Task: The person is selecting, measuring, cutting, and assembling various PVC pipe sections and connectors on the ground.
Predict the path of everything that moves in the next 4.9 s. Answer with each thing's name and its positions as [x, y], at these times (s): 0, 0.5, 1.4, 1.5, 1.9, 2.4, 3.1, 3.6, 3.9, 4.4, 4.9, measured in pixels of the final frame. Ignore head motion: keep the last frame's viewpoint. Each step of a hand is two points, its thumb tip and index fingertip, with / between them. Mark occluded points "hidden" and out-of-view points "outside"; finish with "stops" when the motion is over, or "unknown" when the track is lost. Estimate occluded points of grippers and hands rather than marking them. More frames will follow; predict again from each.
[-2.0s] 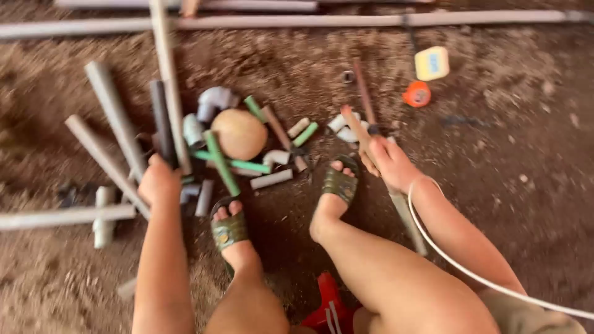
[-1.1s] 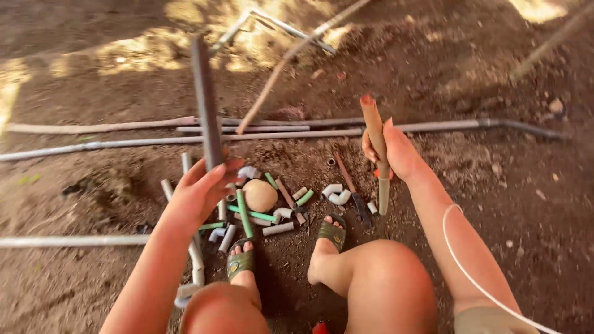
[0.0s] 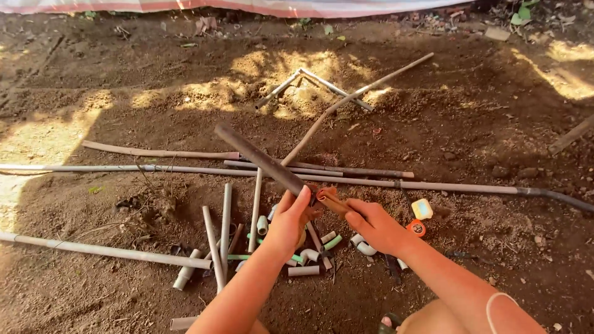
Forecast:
dark gray pipe: [265, 163] [260, 163] [253, 151] [253, 150] [268, 151] [266, 167] [249, 185] [257, 186] [250, 187] [233, 191] [293, 161]
beige pipe with brown sleeve: [357, 218] [350, 216] [342, 214] [343, 213] [350, 212] [431, 251] [407, 249] [387, 271] [331, 232] [374, 237] [350, 198]
left hand: [307, 189]/[311, 179] [306, 186]/[314, 178] [304, 190]/[315, 183] [306, 194]/[309, 178] [326, 203]/[329, 200] [329, 200]/[335, 195] [261, 167]/[265, 189] [291, 187]/[278, 197] [281, 181]/[270, 192] [272, 181]/[265, 194] [305, 163]/[247, 142]
right hand: [349, 205]/[339, 220] [340, 212]/[342, 216] [342, 213]/[343, 222] [340, 215]/[343, 223] [340, 211]/[346, 235] [337, 215]/[354, 216] [327, 231]/[337, 225] [327, 261]/[342, 262] [331, 243]/[335, 249] [325, 227]/[337, 233] [347, 203]/[352, 208]

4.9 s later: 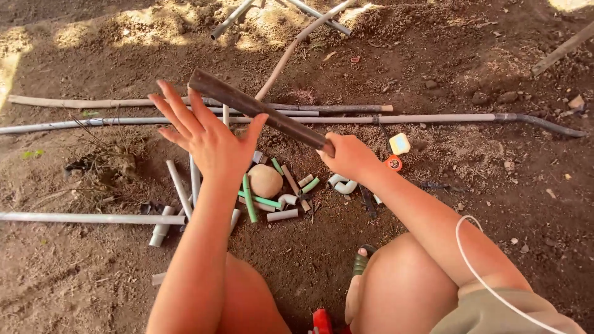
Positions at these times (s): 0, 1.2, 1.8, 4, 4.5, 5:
dark gray pipe: [260, 111] [207, 144] [225, 147] [186, 212] stops
beige pipe with brown sleeve: [330, 149] [164, 43] [171, 44] [194, 141] stops
saw blade with black handle: [368, 199] [368, 199] [368, 199] [358, 176] [365, 191] [365, 191]
pale gray elbow fitting: [346, 187] [346, 187] [346, 187] [346, 187] [346, 187] [344, 200]
left hand: [267, 107]/[196, 89] [217, 135]/[217, 143] [236, 142]/[239, 149] unknown
right hand: [323, 152]/[329, 156] [338, 148]/[334, 136] [331, 155]/[329, 143] [361, 200]/[365, 190] [345, 195]/[346, 178] [347, 205]/[343, 190]

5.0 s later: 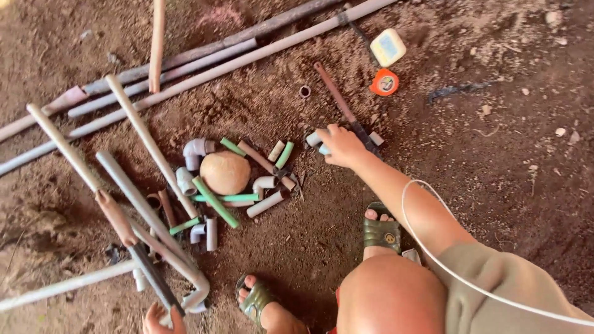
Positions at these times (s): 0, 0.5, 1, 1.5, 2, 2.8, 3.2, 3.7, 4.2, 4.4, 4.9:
pale gray elbow fitting: [325, 148] [332, 145] [342, 199] [339, 197] [322, 185] [314, 230] [315, 235] [323, 225] [350, 206] [355, 200] [347, 210]
short gray pipe: [265, 204] [265, 204] [265, 204] [270, 210] [275, 231] [274, 249] [278, 253] [254, 251] [251, 253] [241, 229] [270, 239]
left hand: [173, 309]/[158, 305] [150, 300]/[147, 299] [231, 232]/[229, 229] [258, 223]/[251, 217] [249, 257]/[252, 231] [243, 272]/[248, 249] [246, 275]/[252, 256] [245, 258]/[235, 257] [223, 259]/[221, 271] [209, 249]/[217, 255] [203, 240]/[198, 226]
right hand: [330, 154]/[320, 132] [338, 140]/[335, 125] [330, 183]/[325, 179] [333, 187]/[329, 182] [316, 187]/[305, 164] [306, 256]/[291, 225] [307, 260]/[294, 230] [318, 240]/[318, 221] [331, 214]/[345, 197] [335, 205]/[352, 191] [325, 215]/[339, 201]

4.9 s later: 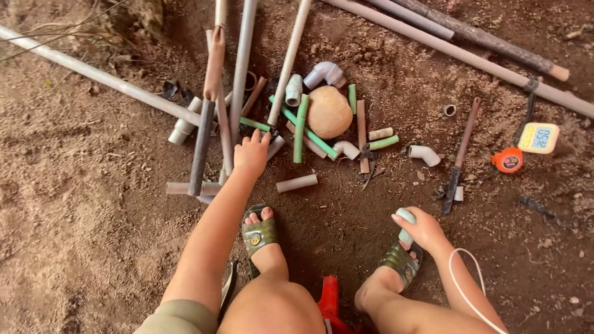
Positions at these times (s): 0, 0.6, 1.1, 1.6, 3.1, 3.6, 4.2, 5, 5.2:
saw blade with black handle: [461, 156] [461, 156] [461, 156] [461, 156] [461, 156] [461, 156] [482, 142] [468, 181] [503, 191]
pale gray elbow fitting: [407, 224] [405, 213] [403, 215] [402, 225] [357, 180] [390, 138] stops
small blue-gray elbow fitting: [263, 135] [314, 170] [376, 207] [368, 212] [313, 152] [244, 174] [257, 174] [272, 154] [276, 150]
left hand: [259, 150]/[262, 135] [323, 182]/[322, 161] [399, 220]/[410, 199] [391, 226]/[401, 204] [348, 161]/[337, 147] [269, 174]/[271, 177] [264, 176]/[261, 178] [292, 181]/[276, 168] [289, 195]/[275, 180]
right hand: [392, 215]/[403, 211] [394, 222]/[400, 194] [399, 231]/[414, 202] [396, 235]/[414, 212] [365, 193]/[377, 176] [455, 185]/[463, 174] [458, 190]/[465, 181] [464, 217]/[479, 212] [487, 230]/[504, 222]

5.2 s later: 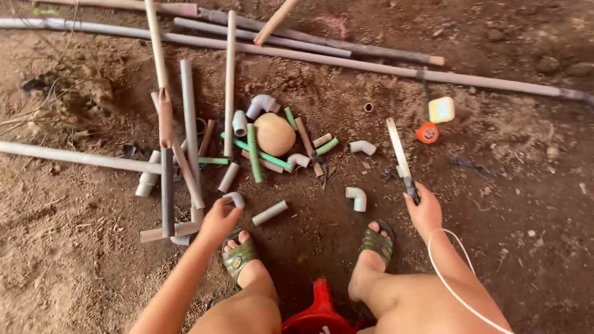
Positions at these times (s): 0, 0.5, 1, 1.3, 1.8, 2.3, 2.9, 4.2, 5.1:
saw blade with black handle: [402, 161] [354, 147] [327, 155] [305, 157] [306, 159] [301, 162] [312, 132] [283, 147] [285, 144]
stubby gray pipe: [228, 177] [228, 177] [228, 169] [217, 159] [213, 145] stops
green pipe: [253, 153] [253, 153] [253, 153] [253, 153] [244, 152] [243, 154] [241, 150] [262, 135] [267, 140]
left hand: [242, 207]/[229, 202] [203, 259]/[186, 248] [228, 177]/[211, 183] [238, 165]/[226, 172] [250, 177]/[237, 174] [253, 172]/[238, 170] [248, 169]/[244, 168] [253, 139]/[255, 156] [260, 153]/[250, 155]
right hand: [405, 193]/[416, 186] [387, 184]/[388, 173] [335, 169]/[337, 164] [318, 168]/[322, 165] [318, 170]/[322, 167] [313, 177]/[316, 174] [322, 167]/[319, 165] [308, 169]/[307, 163] [307, 163]/[308, 160]

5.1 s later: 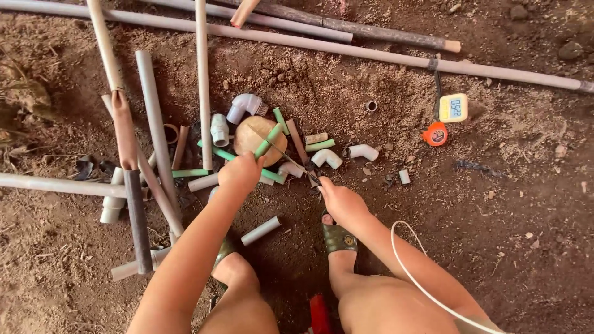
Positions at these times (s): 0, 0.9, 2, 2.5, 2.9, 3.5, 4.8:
left hand: [260, 163]/[249, 165] [259, 158]/[244, 166] [248, 172]/[254, 162] [259, 159]/[246, 166] stops
right hand: [322, 189]/[321, 180] [306, 170]/[307, 169] [327, 180]/[332, 183] [315, 177]/[315, 174] [337, 193]/[340, 192] [320, 183]/[322, 178] [327, 199]/[328, 190]

